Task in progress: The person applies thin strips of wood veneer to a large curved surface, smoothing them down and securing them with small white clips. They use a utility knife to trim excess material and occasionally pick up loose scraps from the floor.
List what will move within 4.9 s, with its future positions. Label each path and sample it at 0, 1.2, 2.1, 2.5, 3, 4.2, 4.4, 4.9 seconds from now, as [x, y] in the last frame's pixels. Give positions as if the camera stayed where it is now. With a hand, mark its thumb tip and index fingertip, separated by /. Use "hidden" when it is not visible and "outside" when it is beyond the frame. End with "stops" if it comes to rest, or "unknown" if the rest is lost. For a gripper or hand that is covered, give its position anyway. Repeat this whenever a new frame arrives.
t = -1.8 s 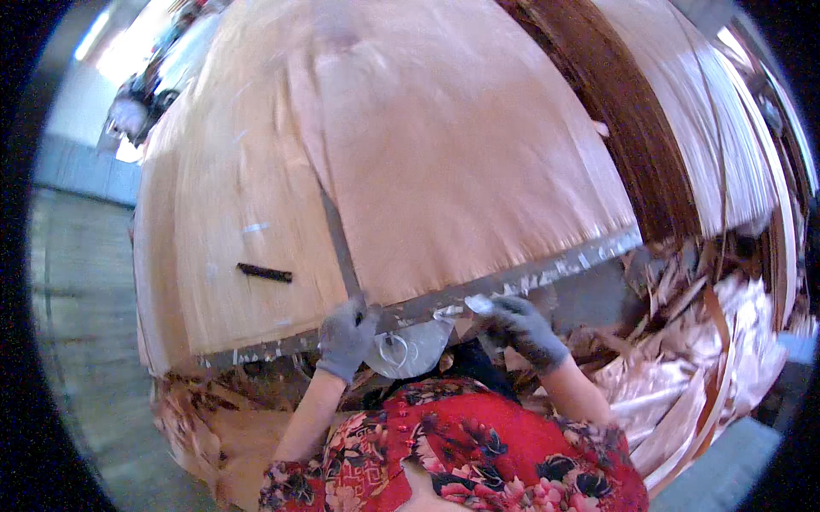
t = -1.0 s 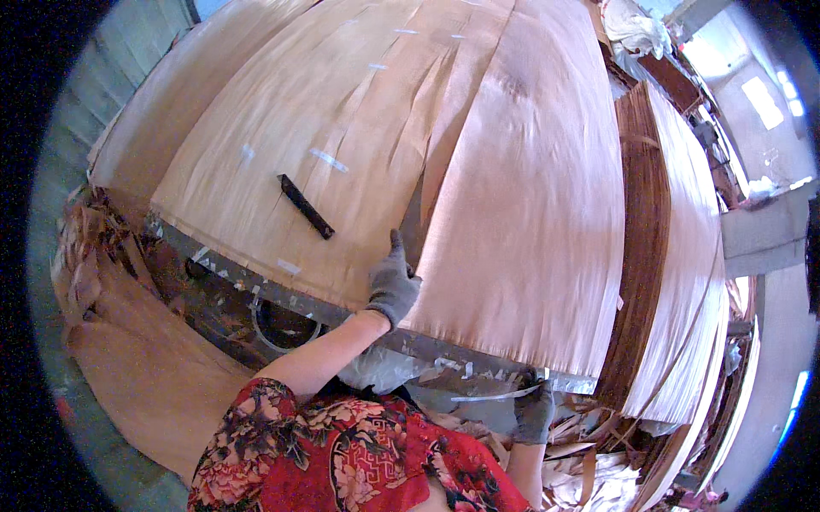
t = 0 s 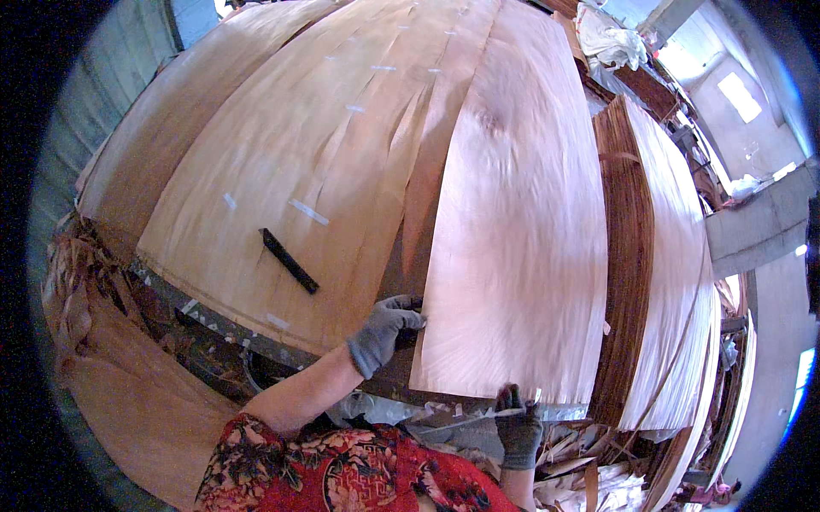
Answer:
wide pinkish veneer sheet: [523, 192] [522, 193] [506, 232] [499, 261] [499, 261] [523, 185] stops
strip of white tape: [493, 413] [498, 415] [494, 419] [494, 419] [494, 420] [423, 235] [415, 230] [414, 230]
left hand: [418, 325]/[428, 306] [405, 326]/[399, 334] [388, 323]/[378, 323] [387, 324]/[379, 324] [388, 326]/[377, 321] [419, 282]/[422, 252] [418, 276]/[416, 237] [410, 267]/[418, 233]
right hand: [536, 405]/[527, 391] [545, 399]/[539, 390] [542, 403]/[537, 395] [542, 403]/[539, 395] [545, 413]/[535, 403] [426, 232]/[433, 244] stops

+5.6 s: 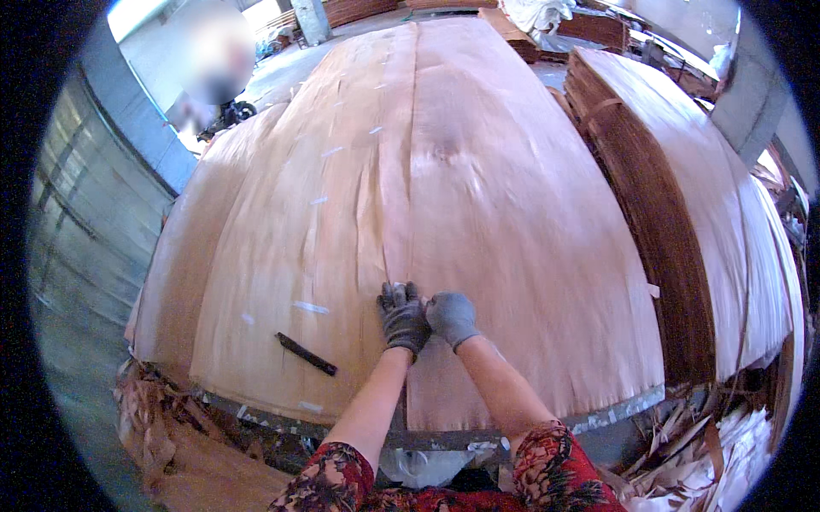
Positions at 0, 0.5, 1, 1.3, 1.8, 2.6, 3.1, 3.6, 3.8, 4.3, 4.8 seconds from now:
black utility knife: [306, 355] [306, 355] [306, 355] [306, 355] [278, 350] [516, 344] [524, 367] [570, 373] [574, 288] [474, 144] [483, 145]
strip of white tape: [427, 302] [537, 395] [614, 454] [644, 474] [684, 416] [722, 322] [701, 284] [648, 177] [628, 141] [586, 111] [535, 81]
left hand: [420, 309]/[407, 286] [417, 300]/[409, 276] [447, 339]/[424, 308] [322, 352]/[278, 347] [288, 355]/[275, 353] [505, 365]/[496, 346] [522, 387]/[505, 368] [585, 386]/[563, 372] [582, 304]/[567, 280] [473, 152]/[460, 143] [596, 236]/[611, 248]
right hand: [425, 306]/[432, 310] [691, 483]/[687, 479] [660, 483]/[658, 483] [675, 461]/[678, 457] [671, 456]/[665, 464] [721, 314]/[719, 317] [698, 258]/[698, 263] [649, 154]/[650, 157] [626, 116]/[626, 120] [575, 90]/[571, 89] [505, 77]/[505, 81]

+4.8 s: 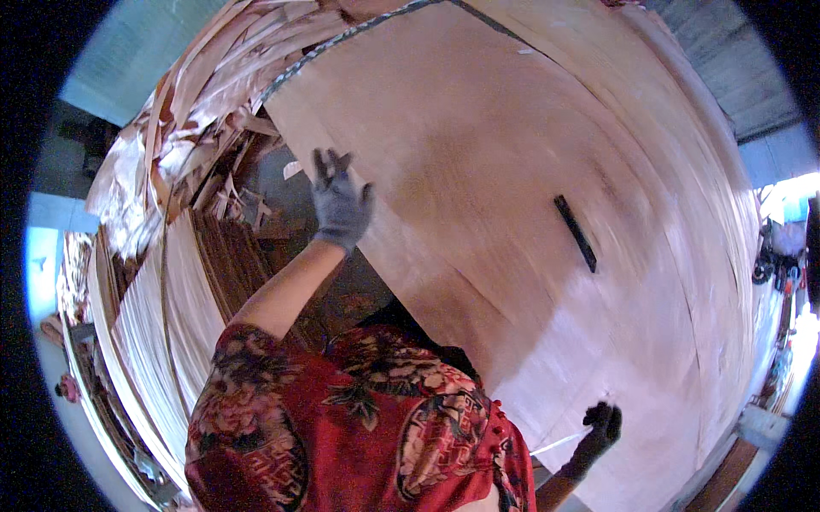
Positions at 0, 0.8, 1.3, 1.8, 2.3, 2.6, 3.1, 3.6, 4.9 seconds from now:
strip of white tape: [559, 443] [401, 213] [415, 217] [465, 292] [476, 298] [611, 393] [630, 292] [619, 234] [663, 288]
left hand: [377, 189]/[355, 152] [380, 206]/[346, 171] [409, 181]/[392, 149] [421, 191]/[405, 158] [489, 251]/[492, 222] [498, 243]/[501, 206] [607, 178]/[616, 160] [614, 180]/[627, 168] [663, 274]/[682, 273]
right hand: [606, 408]/[602, 406] [402, 211]/[425, 209] [424, 226]/[434, 226] [479, 291]/[487, 289] [490, 307]/[488, 303] [660, 354]/[659, 342] [643, 229]/[631, 234] [612, 189]/[614, 198] [674, 277]/[665, 289]

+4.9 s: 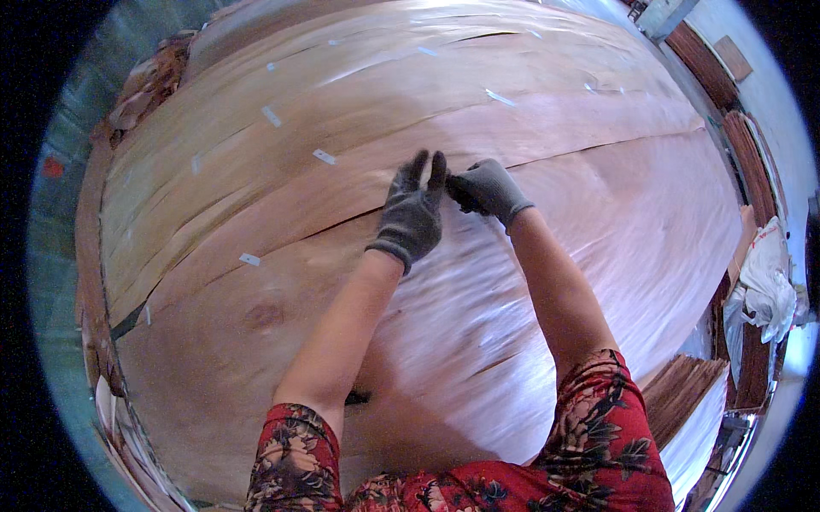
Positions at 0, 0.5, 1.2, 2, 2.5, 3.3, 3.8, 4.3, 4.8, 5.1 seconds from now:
strip of white tape: [459, 202] [456, 185] [532, 295] [571, 424] [670, 367] [662, 210] [636, 171] [649, 181] [655, 162] [651, 145]
left hand: [436, 202]/[445, 166] [448, 201]/[449, 174] [455, 211]/[455, 180] [459, 291]/[461, 246] [457, 303]/[463, 254] [600, 174]/[597, 144] [608, 155]/[614, 124] [600, 160]/[597, 144] [643, 146]/[648, 119] [646, 149]/[647, 136]
right hand: [450, 177]/[463, 197] [463, 184]/[471, 203] [454, 276]/[463, 283] [579, 426]/[569, 424] [673, 364]/[663, 366] [640, 168]/[635, 182] [601, 139]/[608, 154] [624, 164]/[619, 166] [645, 132]/[646, 144] [655, 144]/[654, 150]

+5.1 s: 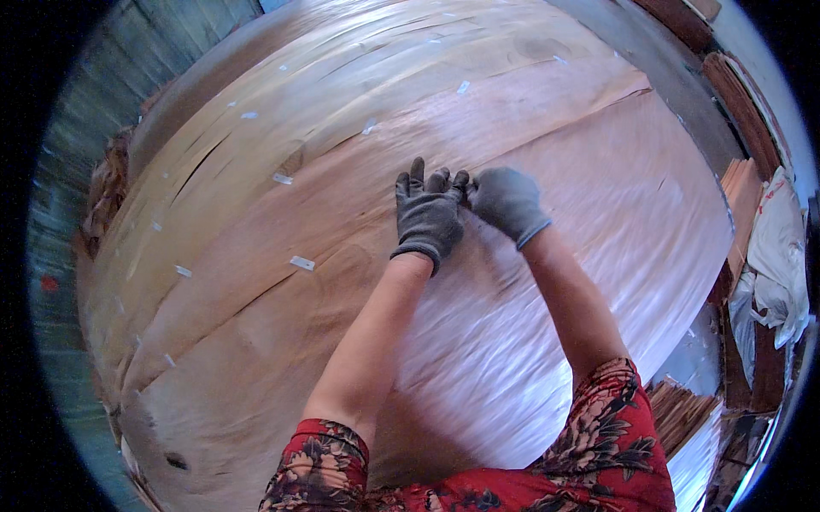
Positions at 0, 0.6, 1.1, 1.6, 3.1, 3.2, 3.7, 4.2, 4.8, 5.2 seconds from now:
strip of white tape: [468, 192] [455, 344] [574, 430] [645, 331] [668, 111] [666, 111] [657, 96] [654, 91] [628, 99] [635, 96]
narrow pinkish veneer strip: [218, 282] [218, 282] [218, 282] [218, 282] [218, 282] [218, 282] [406, 148] [409, 150] [387, 173] [383, 172]
left hand: [457, 204]/[465, 174] [434, 382]/[422, 344] [442, 363]/[428, 324] [398, 363]/[373, 331] [620, 143]/[619, 101] [620, 136]/[618, 95] [619, 117]/[613, 80] [624, 101]/[625, 70] [616, 87]/[615, 63] [623, 84]/[624, 62]
right hand: [473, 189]/[480, 196] [465, 353]/[462, 361] [580, 433]/[571, 439] [649, 336]/[640, 343] [664, 90]/[657, 90] [660, 87]/[653, 88] [645, 75]/[641, 76] [645, 66]/[641, 68] [636, 98]/[636, 99] [641, 97]/[641, 96]

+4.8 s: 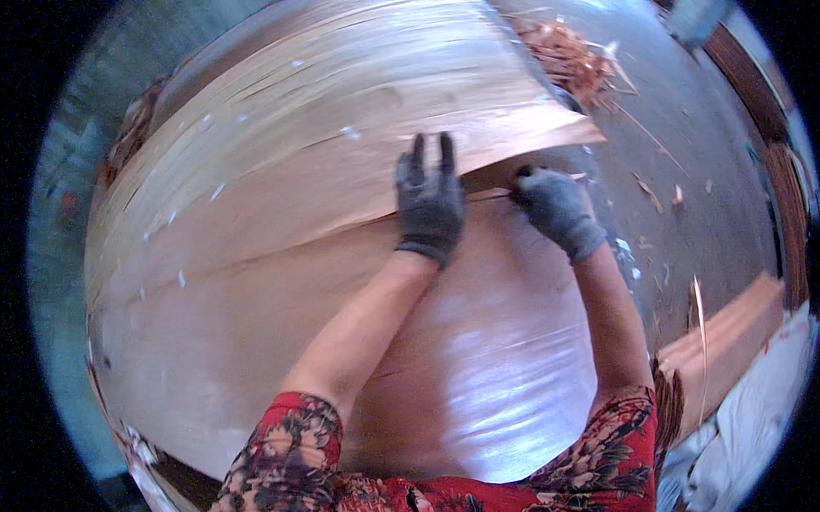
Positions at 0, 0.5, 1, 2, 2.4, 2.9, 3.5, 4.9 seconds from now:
strip of white tape: [506, 193] [514, 193] [531, 204] [588, 173] [589, 185] [605, 179] [569, 185] [576, 189]
left hand: [453, 177]/[446, 133] [460, 175]/[452, 134] [453, 192]/[401, 143] [468, 210]/[462, 172] [522, 201]/[515, 165] [533, 190]/[526, 158] [538, 191]/[537, 165] [472, 204]/[474, 152]
right hand: [527, 194]/[528, 196] [529, 196]/[529, 194] [545, 208]/[552, 209] [595, 181]/[583, 180] [593, 191]/[580, 187] [604, 188]/[596, 186] [570, 176]/[569, 192] [560, 223]/[555, 238]

